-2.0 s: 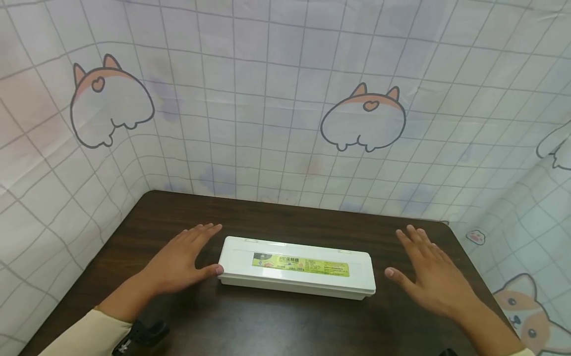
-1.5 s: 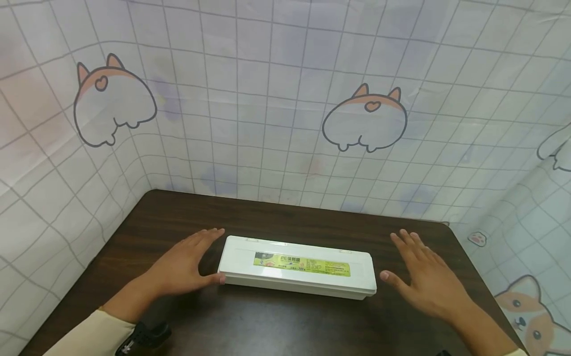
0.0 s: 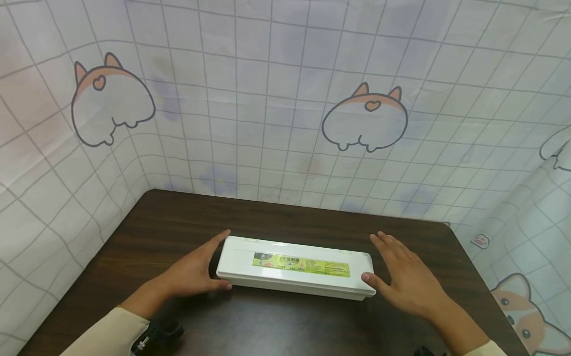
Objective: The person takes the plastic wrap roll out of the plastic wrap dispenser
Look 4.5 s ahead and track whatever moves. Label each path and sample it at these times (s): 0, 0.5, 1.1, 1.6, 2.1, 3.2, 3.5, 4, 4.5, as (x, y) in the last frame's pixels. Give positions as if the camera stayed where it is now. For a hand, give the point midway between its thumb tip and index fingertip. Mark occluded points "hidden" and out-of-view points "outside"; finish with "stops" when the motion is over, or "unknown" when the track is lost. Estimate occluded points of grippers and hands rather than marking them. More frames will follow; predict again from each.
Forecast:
right hand: (363, 252) (357, 252) (346, 252) (338, 253) (329, 254) (312, 258) (308, 259) (301, 261) (295, 261)

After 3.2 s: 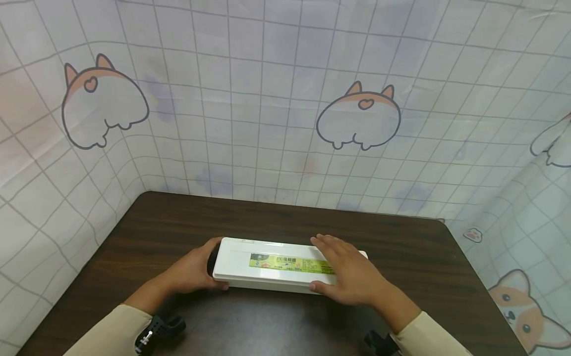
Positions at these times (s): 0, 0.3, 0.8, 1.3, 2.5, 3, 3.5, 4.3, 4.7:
right hand: (309, 257) (304, 258) (298, 260) (291, 260) (284, 259) (284, 262) (283, 261) (285, 257) (290, 256)

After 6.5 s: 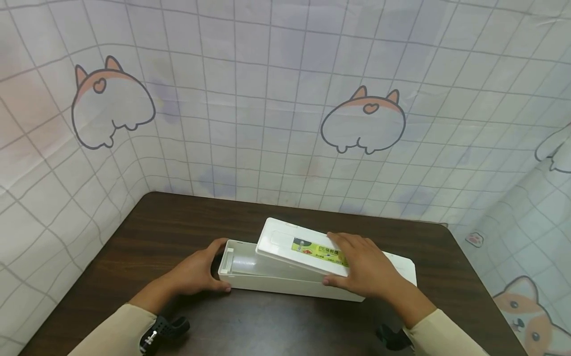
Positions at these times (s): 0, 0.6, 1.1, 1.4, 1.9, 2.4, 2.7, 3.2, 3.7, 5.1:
white dispenser lid with green label: (335, 256) (349, 257) (356, 259) (360, 260) (367, 261) (374, 260) (377, 260) (385, 261) (392, 262) (407, 262)
right hand: (323, 253) (336, 253) (341, 254) (345, 255) (351, 254) (358, 253) (362, 254) unknown

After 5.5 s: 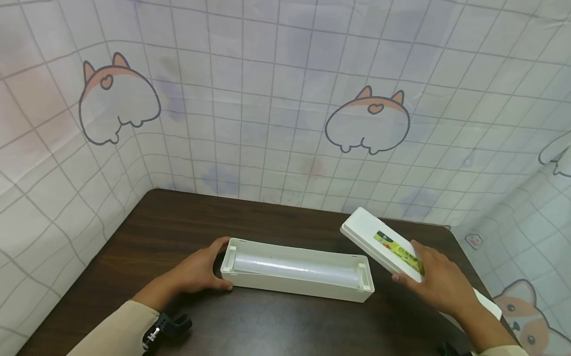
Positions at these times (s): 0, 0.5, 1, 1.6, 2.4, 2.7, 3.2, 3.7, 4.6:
white dispenser lid with green label: (414, 264) (421, 266) (428, 267) (434, 269) (444, 273) (446, 275) (452, 280) (449, 283) (449, 288)
right hand: (398, 255) (404, 256) (410, 257) (418, 259) (427, 262) (430, 263) (436, 267) (434, 270) (435, 276)

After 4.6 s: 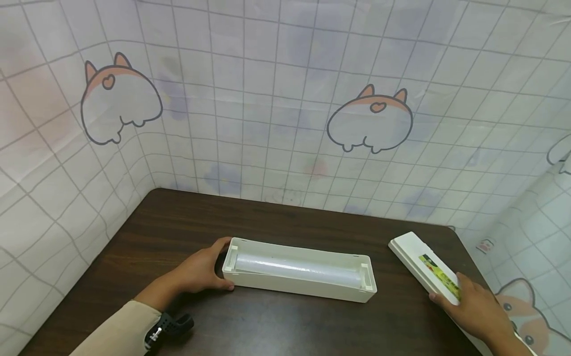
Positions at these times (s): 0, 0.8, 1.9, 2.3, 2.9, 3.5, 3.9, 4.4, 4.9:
right hand: (438, 277) (438, 280) (396, 265) (382, 266) (373, 268) (363, 275) (358, 276) (351, 275) (346, 272)

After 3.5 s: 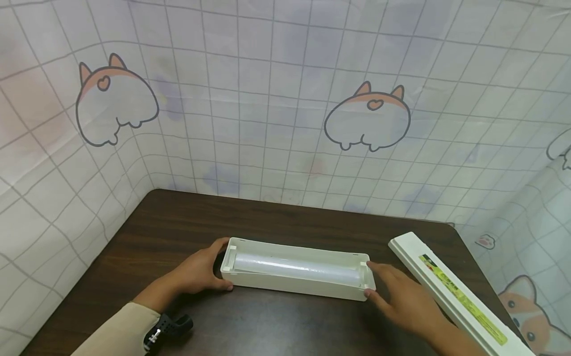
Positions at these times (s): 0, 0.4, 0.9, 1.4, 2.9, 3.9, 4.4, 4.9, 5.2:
right hand: (361, 273) (356, 275) (350, 274) (345, 270) (344, 264) (330, 263) (323, 262) (313, 261) (306, 262)

